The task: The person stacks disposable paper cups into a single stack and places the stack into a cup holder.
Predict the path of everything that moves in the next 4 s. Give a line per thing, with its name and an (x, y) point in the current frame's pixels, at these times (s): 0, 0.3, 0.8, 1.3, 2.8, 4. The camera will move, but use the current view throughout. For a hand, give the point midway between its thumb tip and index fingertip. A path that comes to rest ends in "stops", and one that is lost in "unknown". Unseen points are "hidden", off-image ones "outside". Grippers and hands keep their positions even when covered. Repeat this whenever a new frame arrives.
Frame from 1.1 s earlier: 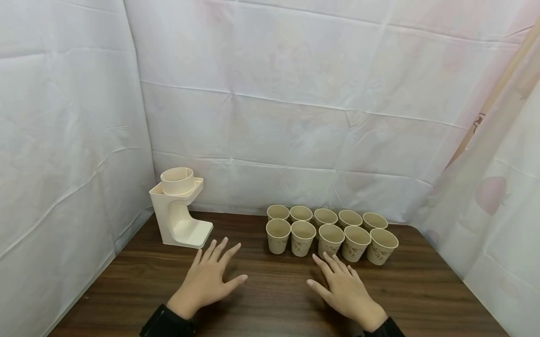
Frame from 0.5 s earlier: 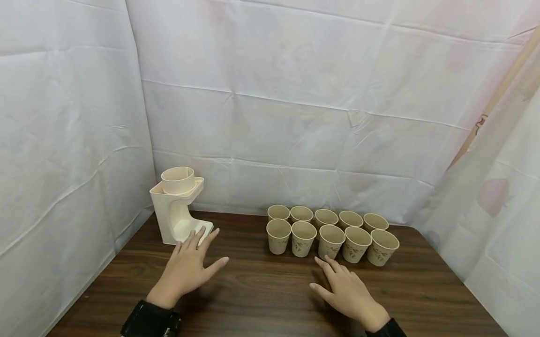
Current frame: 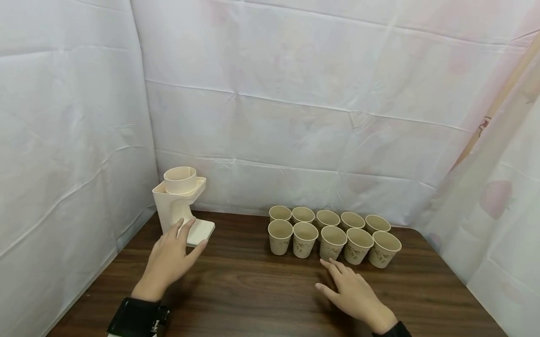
cream plastic cup holder: (180, 206) (180, 206) (180, 206) (180, 205) (182, 208) (196, 219)
left hand: (197, 232) (182, 227) (159, 213) (158, 206) (163, 206) (178, 219)
right hand: (317, 274) (324, 275) (331, 277) (339, 279) (343, 281) (332, 282)

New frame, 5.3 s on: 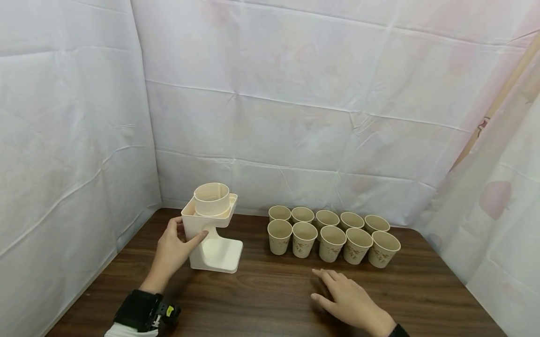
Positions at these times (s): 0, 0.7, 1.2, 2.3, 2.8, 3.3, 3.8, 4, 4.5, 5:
left hand: (193, 227) (197, 227) (193, 227) (235, 258) (253, 270) (262, 273) (267, 278) (270, 280) stops
right hand: (312, 285) (309, 286) (312, 285) (323, 282) (329, 279) (340, 270) (363, 259) (371, 254) (382, 241) (380, 241)

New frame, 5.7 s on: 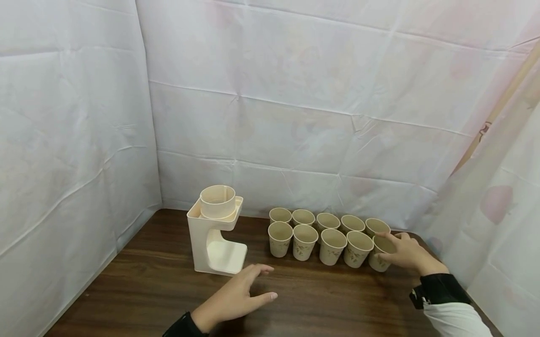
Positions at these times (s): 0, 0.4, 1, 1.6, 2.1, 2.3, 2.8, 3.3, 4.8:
brown paper cup: (383, 253) (383, 253) (386, 255) (375, 268) (364, 276) (356, 279) (333, 287) (315, 295) (296, 300)
right hand: (377, 247) (376, 247) (379, 245) (366, 258) (353, 268) (344, 271) (323, 282) (309, 295) (297, 296)

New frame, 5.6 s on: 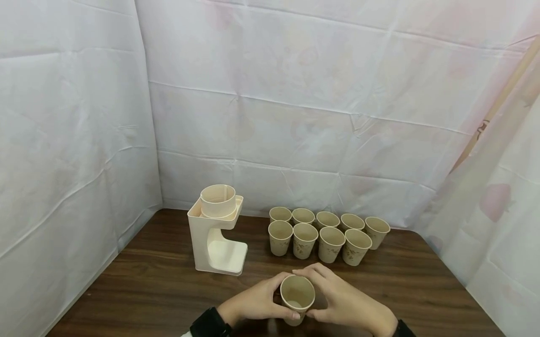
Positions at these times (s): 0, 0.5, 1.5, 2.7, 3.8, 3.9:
right hand: (301, 297) (318, 277) (352, 244) stops

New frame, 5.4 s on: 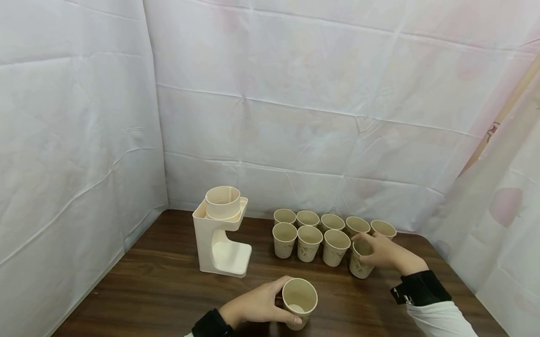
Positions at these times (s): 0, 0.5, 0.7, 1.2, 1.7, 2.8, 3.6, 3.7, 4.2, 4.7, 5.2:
brown paper cup: (299, 302) (298, 302) (297, 301) (294, 298) (294, 298) (294, 299) (293, 307) (293, 308) stops
brown paper cup: (363, 258) (365, 260) (364, 260) (359, 257) (349, 257) (316, 267) (301, 278) (299, 279) (296, 283) (295, 286) (295, 290)
left hand: (300, 306) (300, 306) (299, 304) (296, 300) (295, 300) (295, 299) (295, 300) (295, 300) (293, 298) stops
right hand: (358, 253) (359, 255) (358, 255) (353, 255) (345, 254) (312, 269) (292, 286) (291, 288) (287, 291) (284, 293) (285, 297)

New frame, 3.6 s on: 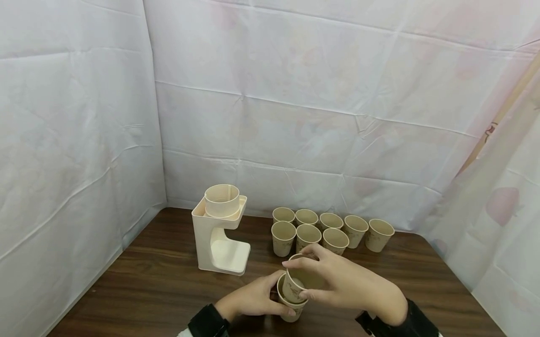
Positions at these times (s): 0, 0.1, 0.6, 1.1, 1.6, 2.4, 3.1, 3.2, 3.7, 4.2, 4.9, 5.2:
brown paper cup: (300, 277) (299, 278) (296, 282) (295, 285) (294, 288) stops
right hand: (292, 284) (291, 286) (287, 290) (284, 292) (284, 295) (285, 294) (287, 292) (287, 292) (292, 287) (304, 275) (321, 254) (326, 250)

